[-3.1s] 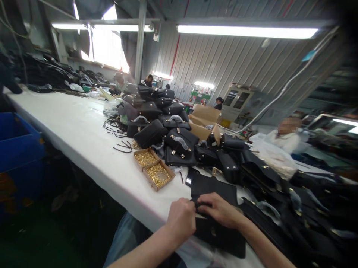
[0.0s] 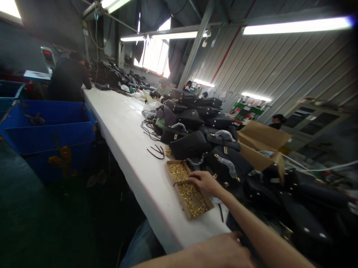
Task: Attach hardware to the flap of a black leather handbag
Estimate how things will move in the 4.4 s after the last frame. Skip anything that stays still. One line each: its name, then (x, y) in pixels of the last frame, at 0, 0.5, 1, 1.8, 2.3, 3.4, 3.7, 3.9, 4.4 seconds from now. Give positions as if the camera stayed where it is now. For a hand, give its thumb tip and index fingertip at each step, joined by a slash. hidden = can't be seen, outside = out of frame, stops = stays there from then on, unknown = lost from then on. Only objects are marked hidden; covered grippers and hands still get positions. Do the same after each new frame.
black leather handbag: (252, 249) (254, 257) (256, 265) outside outside stops
small gold rivet: hidden hidden (188, 168) (259, 266) (252, 262) (249, 258) (250, 260) (249, 262) (247, 262)
right hand: (190, 178)/(189, 178) (178, 176)/(178, 176) (186, 168)/(184, 169) outside outside outside/(248, 267) outside outside outside/(253, 260)

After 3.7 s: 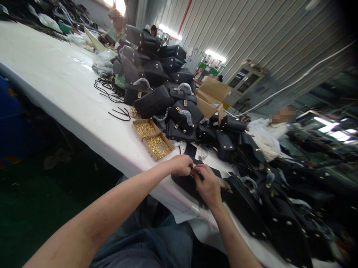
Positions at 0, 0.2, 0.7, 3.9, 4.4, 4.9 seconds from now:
black leather handbag: (197, 182) (197, 182) (198, 182) (214, 181) (219, 185) (220, 185)
left hand: (188, 170)/(191, 172) (189, 170)/(191, 172) (190, 172)/(190, 172) (197, 187)/(189, 172) (199, 196)/(211, 183) (192, 191)/(208, 184)

